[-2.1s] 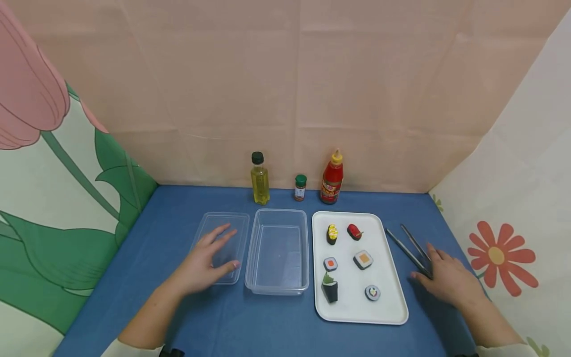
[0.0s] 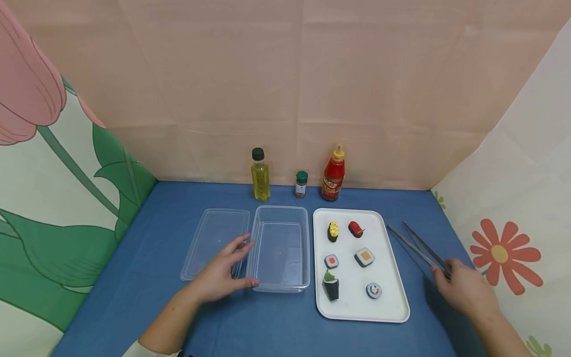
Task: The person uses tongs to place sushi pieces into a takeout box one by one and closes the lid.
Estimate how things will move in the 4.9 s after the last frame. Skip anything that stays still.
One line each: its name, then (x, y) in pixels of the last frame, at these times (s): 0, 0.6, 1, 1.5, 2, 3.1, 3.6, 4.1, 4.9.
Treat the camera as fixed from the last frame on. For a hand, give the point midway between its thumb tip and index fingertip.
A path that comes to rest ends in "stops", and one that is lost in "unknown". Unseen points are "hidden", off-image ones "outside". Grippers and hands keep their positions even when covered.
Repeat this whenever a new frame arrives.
metal tongs: (419, 250) (420, 241) (406, 239) (384, 245) (369, 252) (359, 251) (357, 246) (355, 241) (342, 236)
yellow corn-topped sushi: (333, 231) (333, 231) (333, 231) (333, 231) (333, 231) (332, 230) (333, 229) (328, 222) (311, 216)
right hand: (437, 268) (431, 259) (416, 258) (395, 266) (381, 270) (366, 269) (369, 266) (368, 262) (355, 254)

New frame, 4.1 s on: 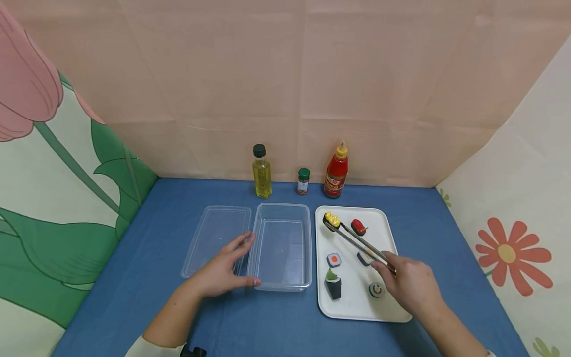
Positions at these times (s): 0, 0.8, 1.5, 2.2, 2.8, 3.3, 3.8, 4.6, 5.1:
metal tongs: (360, 246) (348, 238) (321, 236) (308, 233) (298, 229) (294, 229) (294, 228) (312, 227) (326, 231)
yellow corn-topped sushi: (331, 221) (313, 214) (288, 217) (279, 220) (272, 220) stops
right hand: (371, 261) (358, 253) (333, 251) (322, 250) (310, 243) (305, 242) (304, 242) (324, 245) (338, 248)

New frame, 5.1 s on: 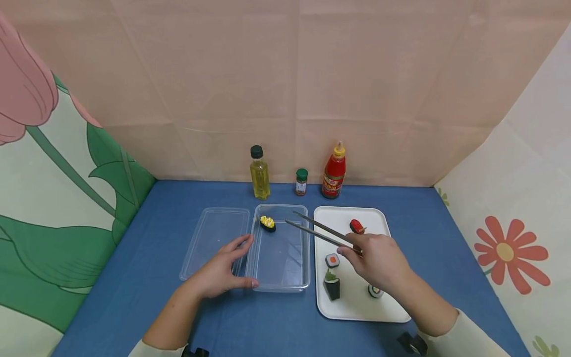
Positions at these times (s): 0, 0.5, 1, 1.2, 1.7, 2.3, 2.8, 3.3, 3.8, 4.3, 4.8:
metal tongs: (324, 232) (344, 240) (355, 247) (360, 253) (366, 266) (369, 277) (370, 276) (367, 267) (361, 258) (355, 250) (344, 247)
small square salmon sushi roll: (332, 261) (332, 261) (332, 261) (332, 261) (332, 261) (332, 261) (333, 259) (329, 248) (322, 238) (315, 233) (304, 232)
right hand: (337, 249) (357, 254) (369, 263) (374, 267) (380, 281) (381, 293) (381, 291) (379, 281) (375, 271) (367, 265) (355, 262)

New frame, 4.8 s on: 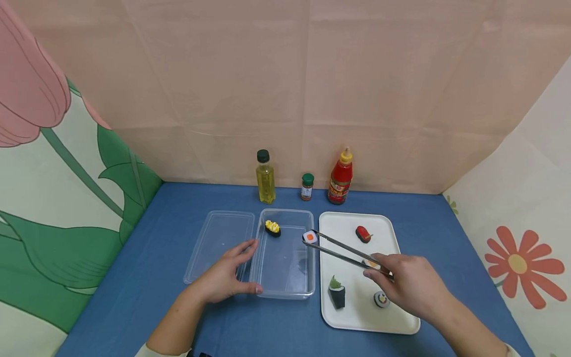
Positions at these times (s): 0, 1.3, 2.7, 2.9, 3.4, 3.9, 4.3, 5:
metal tongs: (351, 254) (314, 249) (299, 247) (299, 248) (311, 249) (318, 250) (327, 248) (364, 259)
small square salmon sushi roll: (310, 238) (281, 241) (270, 244) stops
right hand: (362, 270) (327, 262) (310, 257) (312, 256) (325, 258) (330, 258) (341, 258) (377, 270)

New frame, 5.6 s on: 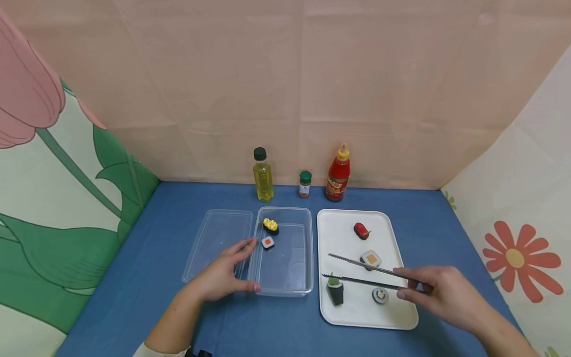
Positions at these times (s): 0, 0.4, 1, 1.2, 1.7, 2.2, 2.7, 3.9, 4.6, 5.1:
metal tongs: (374, 275) (379, 286) (383, 293) (383, 292) (382, 289) (380, 282) (377, 274) (330, 259) (307, 258) (299, 256)
green-topped seaweed hand roll: (335, 292) (335, 292) (336, 290) (335, 288) (334, 284) (331, 279) (326, 272) (288, 262) (272, 264) (265, 264)
right hand: (390, 285) (396, 293) (400, 299) (400, 298) (398, 295) (399, 289) (398, 281) (349, 262) (323, 257) (311, 255)

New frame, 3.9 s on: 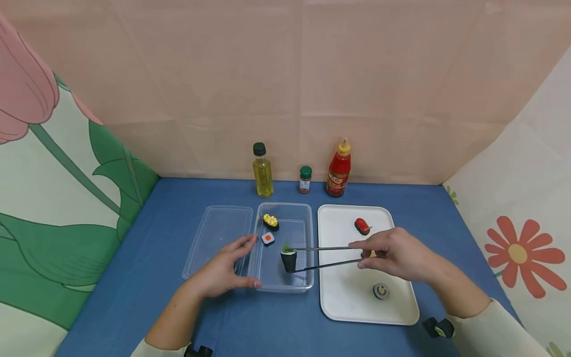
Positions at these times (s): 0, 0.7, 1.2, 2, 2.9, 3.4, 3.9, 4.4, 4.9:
metal tongs: (331, 256) (308, 255) (299, 253) (304, 253) (324, 247) (341, 245) (360, 241) (375, 238) (388, 237)
green-topped seaweed hand roll: (288, 259) (272, 261) stops
right hand: (350, 259) (323, 254) (312, 252) (316, 251) (342, 251) (360, 252) (376, 250) (391, 248) (400, 247)

